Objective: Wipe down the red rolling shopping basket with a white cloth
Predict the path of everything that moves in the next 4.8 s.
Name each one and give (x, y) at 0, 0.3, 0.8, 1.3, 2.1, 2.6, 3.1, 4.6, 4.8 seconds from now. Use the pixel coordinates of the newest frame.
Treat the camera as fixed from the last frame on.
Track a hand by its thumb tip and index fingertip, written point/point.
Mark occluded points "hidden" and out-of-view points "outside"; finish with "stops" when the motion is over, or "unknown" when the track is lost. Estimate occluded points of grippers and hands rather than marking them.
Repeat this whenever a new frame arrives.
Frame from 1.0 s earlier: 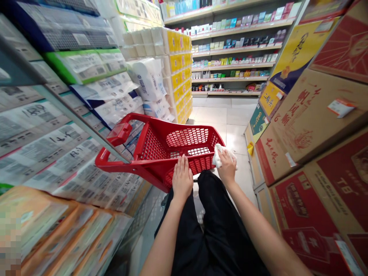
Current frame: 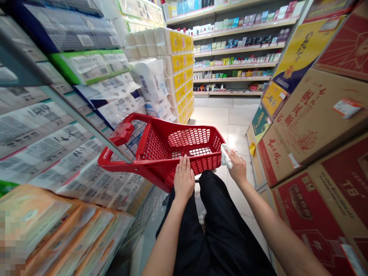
white cloth: (226, 156) (218, 157) (202, 160) (228, 157) (214, 158) (218, 157) (209, 159) (225, 155) (222, 156)
right hand: (229, 161)/(225, 151) (214, 163)/(209, 152) (202, 167)/(195, 157) (231, 161)/(227, 151) (214, 165)/(207, 154) (215, 163)/(210, 152) (209, 166)/(201, 155) (229, 160)/(224, 151) (225, 162)/(221, 151)

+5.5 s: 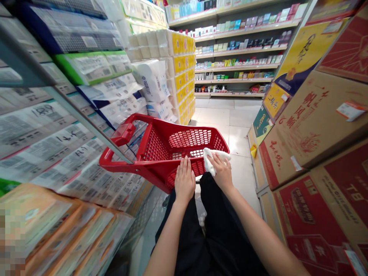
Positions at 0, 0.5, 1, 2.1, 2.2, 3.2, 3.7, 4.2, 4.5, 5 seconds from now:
red rolling shopping basket: (170, 152) (169, 152) (170, 152) (170, 152) (171, 153) (177, 156) (194, 159) (208, 151) (200, 147) (188, 153)
white cloth: (214, 160) (223, 158) (201, 162) (200, 162) (203, 161) (226, 165) (238, 184) (235, 193) (193, 188) (177, 202)
left hand: (192, 172)/(190, 157) (192, 172)/(190, 157) (192, 172)/(190, 158) (191, 172)/(190, 158) (192, 172)/(190, 158) (189, 176)/(187, 162) (193, 180)/(192, 166) (196, 162)/(195, 153) (182, 151)/(182, 147) (168, 170)/(170, 161)
right hand: (214, 167)/(207, 156) (222, 165)/(218, 153) (200, 168)/(193, 158) (198, 168)/(192, 157) (203, 167)/(197, 156) (231, 168)/(224, 159) (241, 187)/(235, 175) (235, 195)/(234, 182) (200, 194)/(190, 177) (180, 207)/(169, 194)

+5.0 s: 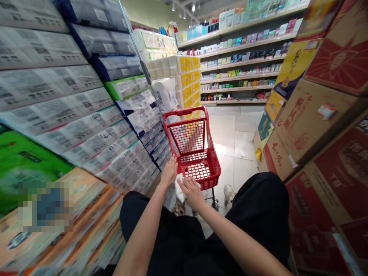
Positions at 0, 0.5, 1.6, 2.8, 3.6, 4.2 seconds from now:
white cloth: (183, 188) (205, 187) (222, 181) (198, 190) (199, 191) (222, 182)
left hand: (176, 163)/(177, 156) (177, 168)/(177, 159) (187, 198)/(184, 184) stops
right hand: (185, 193)/(177, 181) (210, 190)/(201, 179) (222, 186)/(214, 176) (196, 198)/(188, 184) (198, 197)/(189, 183) (223, 188)/(216, 178)

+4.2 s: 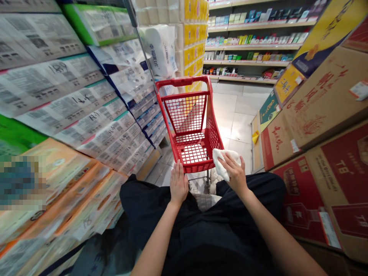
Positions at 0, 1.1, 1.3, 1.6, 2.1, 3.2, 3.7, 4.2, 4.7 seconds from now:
white cloth: (224, 163) (209, 168) (197, 172) (218, 164) (194, 170) (198, 170) (216, 166) (207, 168) (200, 170)
right hand: (224, 169)/(218, 159) (207, 173)/(199, 160) (191, 176)/(184, 163) (218, 171)/(210, 161) (192, 177)/(183, 165) (197, 176)/(187, 166) (214, 173)/(205, 160) (207, 174)/(199, 165) (199, 177)/(189, 164)

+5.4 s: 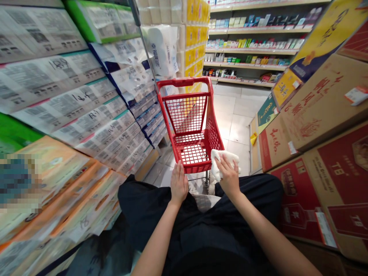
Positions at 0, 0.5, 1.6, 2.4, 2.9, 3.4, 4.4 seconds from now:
white cloth: (223, 163) (197, 170) (200, 170) (193, 169) (218, 165) (202, 169) (224, 162)
right hand: (222, 171)/(213, 158) (198, 177)/(188, 167) (202, 177)/(191, 166) (188, 177)/(182, 164) (217, 171)/(210, 162) (197, 176)/(191, 165) (223, 169)/(217, 158)

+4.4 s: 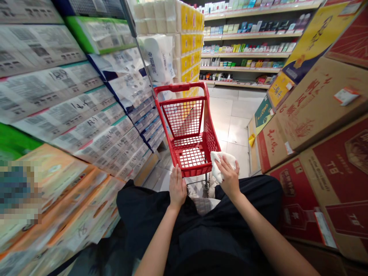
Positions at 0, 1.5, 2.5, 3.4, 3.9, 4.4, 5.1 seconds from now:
white cloth: (221, 165) (194, 174) (192, 173) (205, 172) (206, 170) (209, 170) (222, 164)
right hand: (221, 171)/(214, 160) (189, 183)/(181, 169) (188, 183)/(181, 168) (202, 179)/(193, 166) (207, 177)/(198, 168) (207, 179)/(198, 166) (221, 172)/(214, 162)

